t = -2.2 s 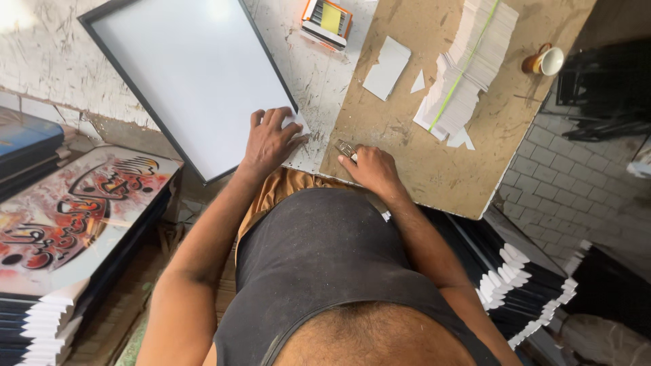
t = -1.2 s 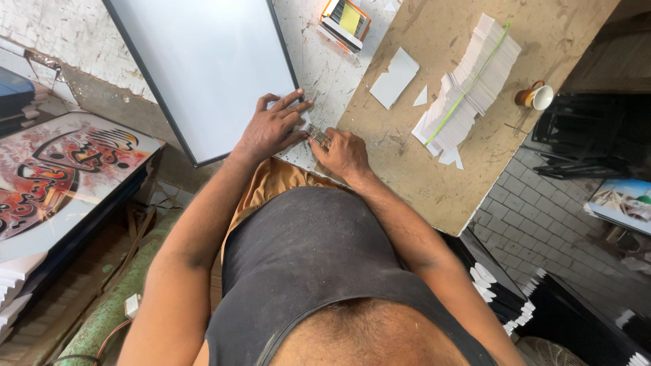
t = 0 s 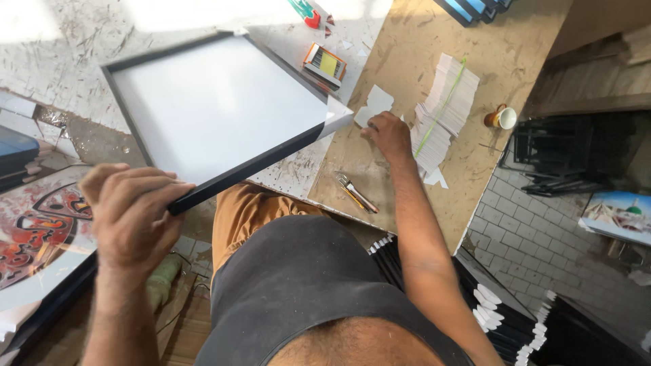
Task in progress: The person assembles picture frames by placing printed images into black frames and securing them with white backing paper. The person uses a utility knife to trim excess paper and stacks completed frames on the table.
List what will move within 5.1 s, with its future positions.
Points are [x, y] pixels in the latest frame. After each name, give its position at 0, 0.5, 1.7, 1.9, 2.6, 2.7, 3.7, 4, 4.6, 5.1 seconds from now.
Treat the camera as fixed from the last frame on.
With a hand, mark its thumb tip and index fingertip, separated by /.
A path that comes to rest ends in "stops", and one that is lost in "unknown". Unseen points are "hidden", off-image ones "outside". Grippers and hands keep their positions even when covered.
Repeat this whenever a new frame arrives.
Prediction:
black picture frame: [219, 117] [237, 177] [232, 169] [236, 172] [256, 159] [251, 155] [223, 124] [220, 129] [220, 125] [223, 120]
small metal stapler: [356, 192] [356, 192] [356, 192] [356, 192] [356, 192] [356, 192] [352, 187] [338, 176] stops
white paper corner protector: [376, 104] [410, 99] [327, 167] [346, 182] [361, 201] [358, 183] [319, 155] stops
left hand: [189, 191]/[186, 188] [226, 188]/[210, 169] [332, 194]/[324, 185] [337, 203]/[329, 180] [345, 209]/[362, 179] [343, 195]/[356, 163] [319, 169]/[317, 160] stops
right hand: [363, 130]/[370, 124] [422, 112]/[423, 112] [372, 185]/[389, 175] [365, 197]/[393, 172] [360, 159]/[356, 175] [374, 144]/[371, 160] [341, 192]/[358, 195] [329, 182]/[346, 186] [324, 177]/[338, 180] [324, 176]/[337, 180]

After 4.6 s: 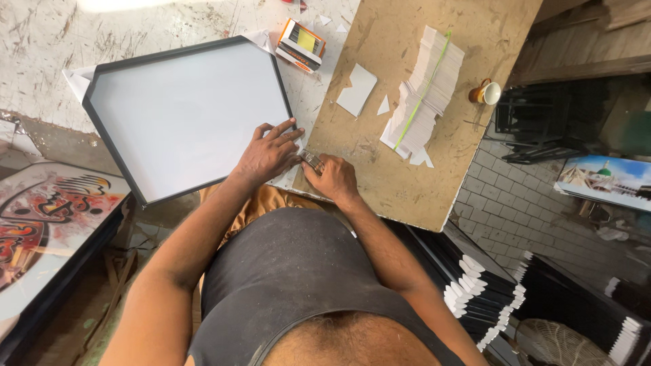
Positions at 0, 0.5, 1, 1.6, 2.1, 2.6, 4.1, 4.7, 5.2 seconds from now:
black picture frame: [188, 120] [191, 114] [190, 112] [209, 110] [223, 126] [273, 137] [257, 149] [277, 105] [196, 82]
small metal stapler: [315, 163] [316, 164] [314, 162] [349, 173] [358, 183] [358, 183] hidden hidden [342, 173]
white paper corner protector: [299, 144] [298, 145] [297, 143] [301, 145] [346, 102] [395, 139] hidden [388, 95] outside
white paper corner protector: [357, 89] [357, 89] [357, 89] [357, 89] [364, 85] [398, 67] [330, 188] [232, 87] [283, 143]
left hand: [299, 162]/[293, 154] [298, 161]/[292, 152] [297, 160]/[290, 152] [186, 186]/[180, 171] [149, 215]/[140, 200] [265, 139]/[259, 102] [340, 213]/[333, 174] [255, 108]/[235, 72] [286, 153]/[282, 146]
right hand: [305, 167]/[319, 168] [305, 165]/[319, 168] [303, 165]/[318, 168] [330, 175]/[352, 179] [356, 107]/[363, 103] [409, 90]/[409, 89] [343, 176]/[334, 178] [353, 139]/[362, 136] [332, 180]/[351, 173]

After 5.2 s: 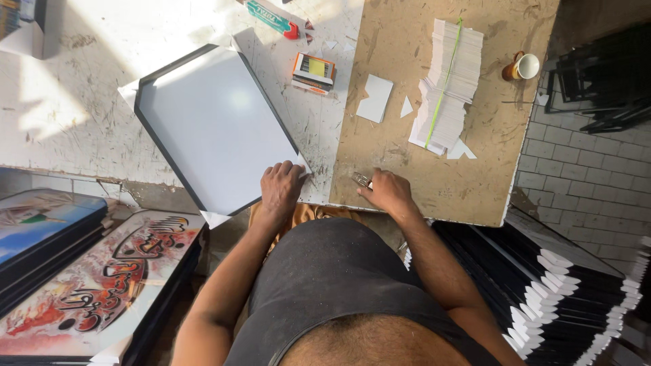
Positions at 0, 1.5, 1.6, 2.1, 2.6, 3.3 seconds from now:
black picture frame: [217, 130] [214, 131] [215, 133] [213, 137] [199, 128] [172, 22]
small metal stapler: [365, 182] [321, 174] [325, 175] [368, 187] [385, 196] [385, 196]
white paper corner protector: [226, 43] [222, 42] [224, 44] [220, 52] [203, 52] outside
white paper corner protector: [302, 166] [303, 165] [303, 165] [297, 171] [292, 152] [280, 101]
left hand: [306, 174]/[302, 169] [309, 179]/[301, 170] [309, 180]/[302, 169] [238, 210]/[253, 188] [236, 205]/[237, 180] [59, 103]/[46, 76]
right hand: [359, 190]/[378, 180] [318, 179]/[333, 179] [322, 181]/[339, 181] [351, 192]/[372, 173] [264, 167]/[254, 154] [293, 77]/[305, 61]

